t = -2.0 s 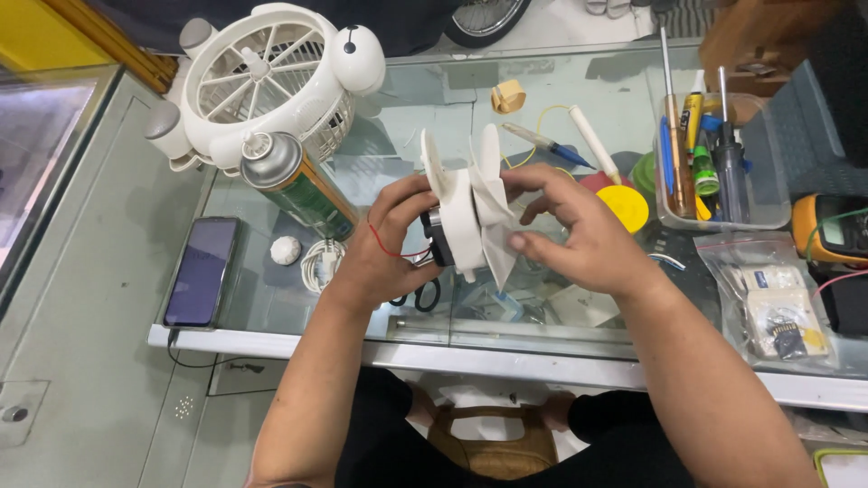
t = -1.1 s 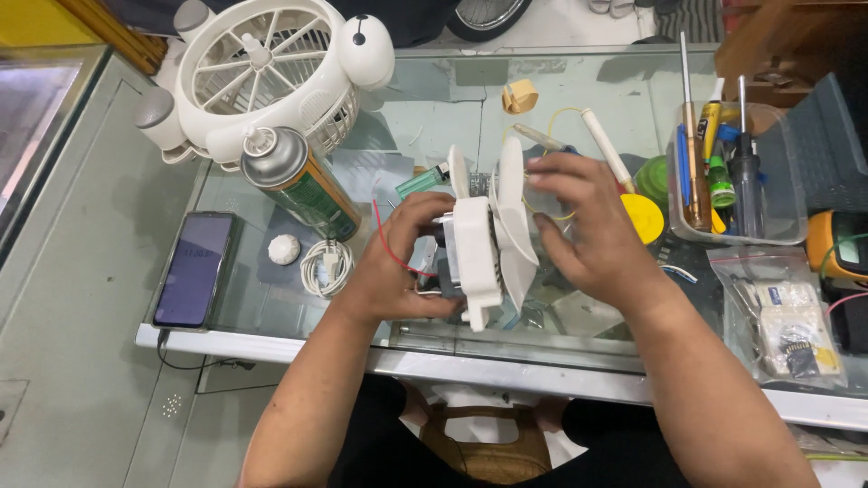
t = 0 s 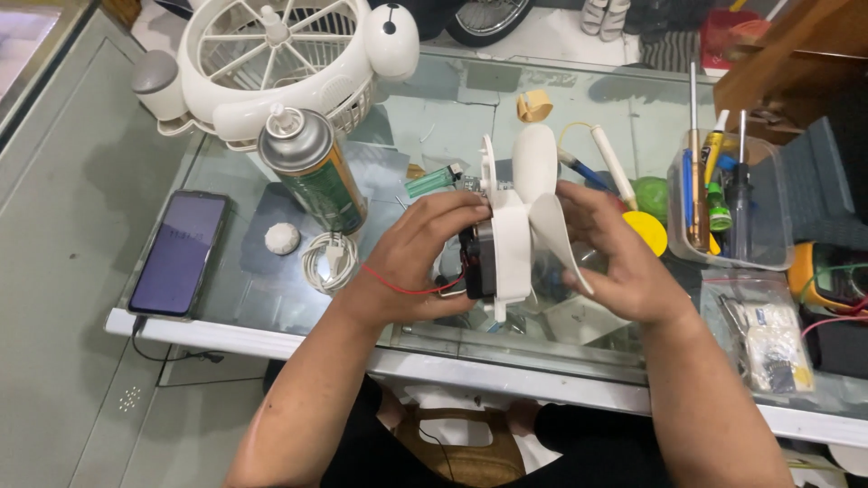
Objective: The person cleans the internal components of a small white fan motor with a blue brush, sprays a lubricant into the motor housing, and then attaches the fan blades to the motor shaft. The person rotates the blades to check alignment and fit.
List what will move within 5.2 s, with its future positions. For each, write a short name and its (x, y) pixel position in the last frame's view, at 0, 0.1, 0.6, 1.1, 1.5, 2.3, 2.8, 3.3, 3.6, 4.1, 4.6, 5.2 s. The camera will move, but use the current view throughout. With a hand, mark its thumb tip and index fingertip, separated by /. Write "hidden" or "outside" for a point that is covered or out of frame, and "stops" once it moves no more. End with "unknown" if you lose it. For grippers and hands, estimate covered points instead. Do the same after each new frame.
white fan motor with blades: (513, 244) (519, 245) (506, 259) (519, 260) (526, 257) (529, 223) (520, 241) (518, 242) (515, 235) (514, 230) (512, 232) (515, 238)
left hand: (492, 284)/(485, 210) (496, 278)/(500, 222) (493, 315)/(489, 218) (497, 308)/(497, 221) (504, 300)/(508, 222) (554, 276)/(518, 161) (528, 293)/(496, 197) (520, 293)/(492, 202) (519, 284)/(491, 198) (518, 271)/(494, 196) (516, 270)/(493, 203) (512, 283)/(489, 203)
right hand: (566, 275)/(561, 182) (535, 291)/(550, 182) (535, 262)/(547, 231) (549, 271)/(556, 241) (554, 254)/(554, 196) (556, 240)/(559, 206) (551, 269)/(562, 224) (555, 269)/(550, 248) (548, 259)/(549, 232) (541, 256)/(546, 225) (527, 278)/(540, 210) (595, 226)/(580, 189)

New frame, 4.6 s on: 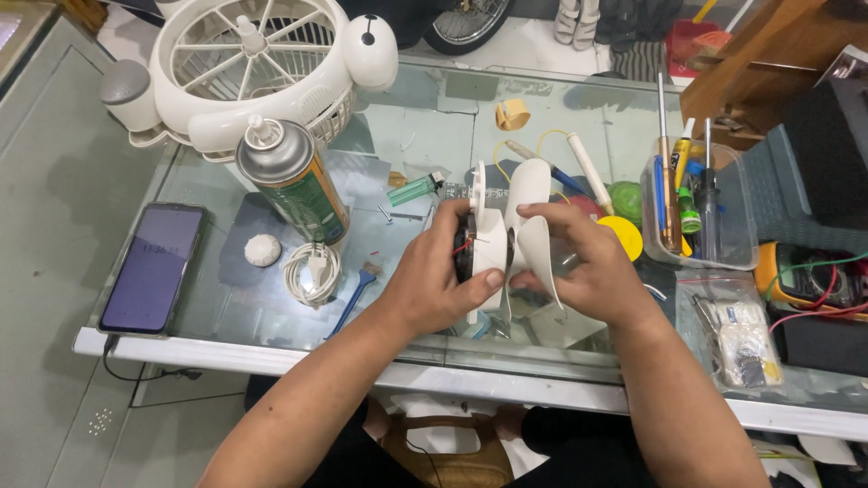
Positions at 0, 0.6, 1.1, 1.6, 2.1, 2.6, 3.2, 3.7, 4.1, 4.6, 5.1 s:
white fan motor with blades: (496, 240) (499, 246) (467, 216) (484, 236) (493, 244) (512, 278) (512, 282) (514, 272) (486, 250) (488, 249) (500, 254)
left hand: (501, 278)/(476, 212) (497, 291)/(473, 212) (471, 253)/(442, 185) (489, 275)/(460, 201) (498, 282)/(473, 212) (499, 333)/(488, 231) (498, 340)/(491, 236) (499, 303)/(491, 227) (440, 249)/(483, 189) (450, 212)/(480, 180) (437, 183)/(470, 187)
right hand: (512, 285)/(523, 218) (576, 233)/(560, 197) (549, 289)/(565, 170) (547, 292)/(569, 172) (493, 310)/(517, 226) (540, 277)/(521, 244) (524, 313)/(528, 270) (521, 297)/(527, 252) (554, 226)/(516, 210) (510, 259)/(477, 247) (528, 253)/(524, 221)

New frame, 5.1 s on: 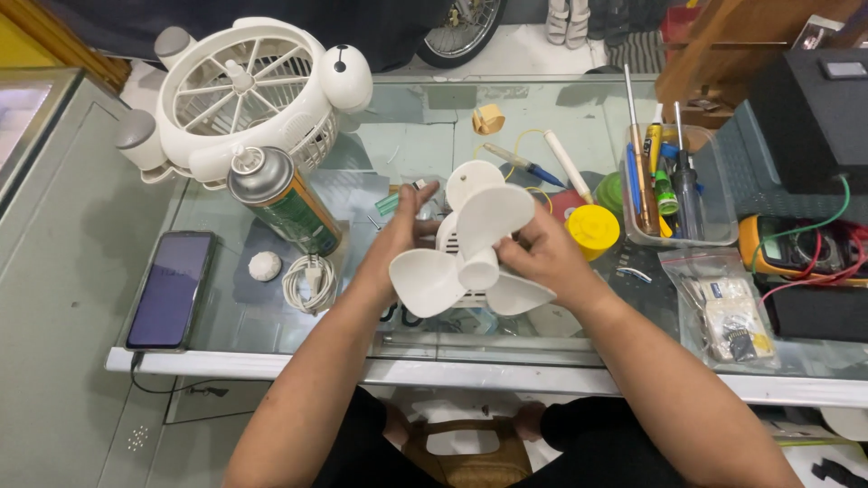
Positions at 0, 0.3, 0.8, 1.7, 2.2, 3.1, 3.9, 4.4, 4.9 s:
white fan motor with blades: (472, 248) (496, 235) (457, 196) (489, 199) (486, 204) (469, 227) (480, 232) (494, 226) (498, 243)
left hand: (402, 187)/(443, 188) (490, 284)/(470, 215) (441, 210)/(432, 191) (495, 295)/(434, 197) (481, 247)/(465, 203) (479, 250)/(428, 196) (492, 278)/(438, 192) (467, 269)/(463, 217) (465, 276)/(450, 236)
right hand: (498, 244)/(492, 215) (517, 219)/(506, 190) (518, 233)/(502, 176) (505, 253)/(533, 177) (503, 243)/(542, 173) (488, 279)/(515, 195) (501, 264)/(493, 197) (538, 220)/(509, 176) (501, 287)/(497, 208)

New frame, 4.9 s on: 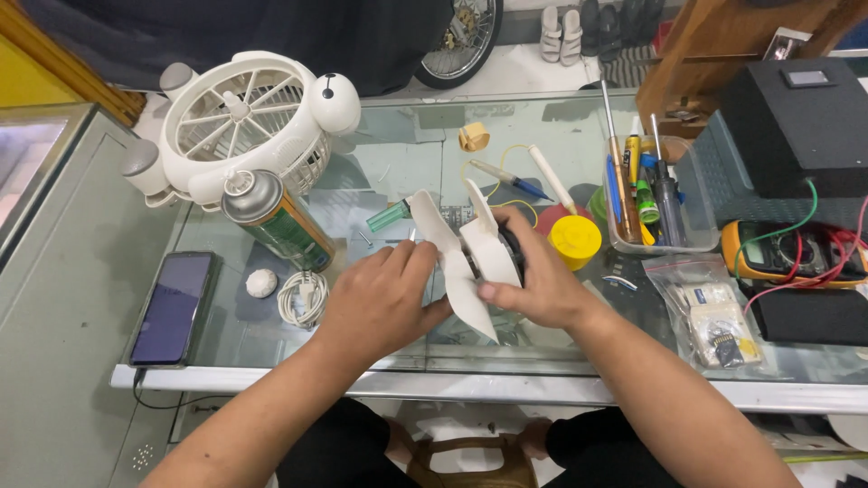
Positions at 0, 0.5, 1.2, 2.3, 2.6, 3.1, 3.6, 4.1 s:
white fan motor with blades: (477, 258) (472, 269) (477, 280) (479, 293) (486, 304) (509, 255) (502, 230) (488, 244)
left hand: (448, 290)/(430, 252) (471, 300)/(437, 276) (472, 319)/(441, 294) (475, 325)/(457, 297) (462, 322)/(450, 295) (464, 294)/(477, 269) (475, 267)/(469, 195) (481, 278)/(473, 233)
right hand: (481, 300)/(478, 224) (482, 296)/(467, 232) (495, 300)/(471, 227) (492, 337)/(476, 238) (504, 349)/(486, 249) (541, 276)/(497, 215) (529, 230)/(512, 185) (499, 274)/(492, 201)

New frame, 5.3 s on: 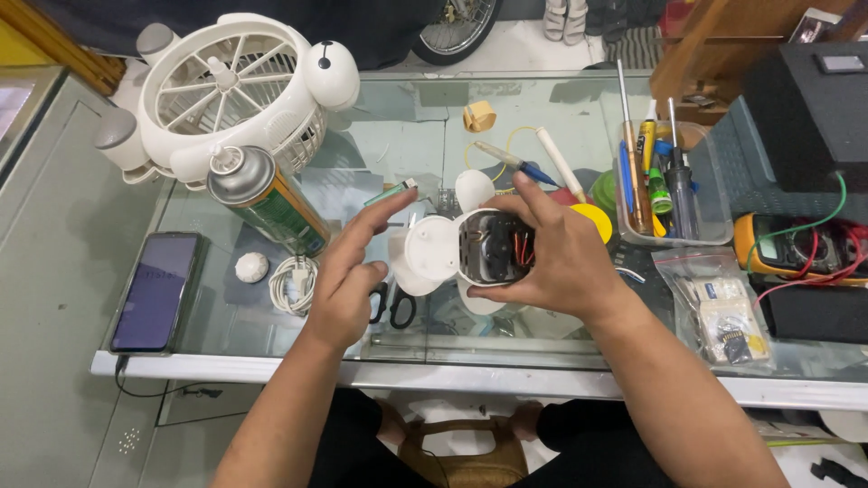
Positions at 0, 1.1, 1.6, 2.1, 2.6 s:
white fan motor with blades: (477, 247) (477, 274) (485, 276) (484, 275) (488, 259)
left hand: (379, 269)/(409, 189) (419, 280)/(454, 286) (455, 301)/(457, 272) (464, 312)/(452, 270) (429, 328)/(429, 301)
right hand: (476, 281)/(515, 179) (498, 323)/(485, 202) (501, 328)/(485, 205) (505, 325)/(487, 203) (506, 313)/(499, 195)

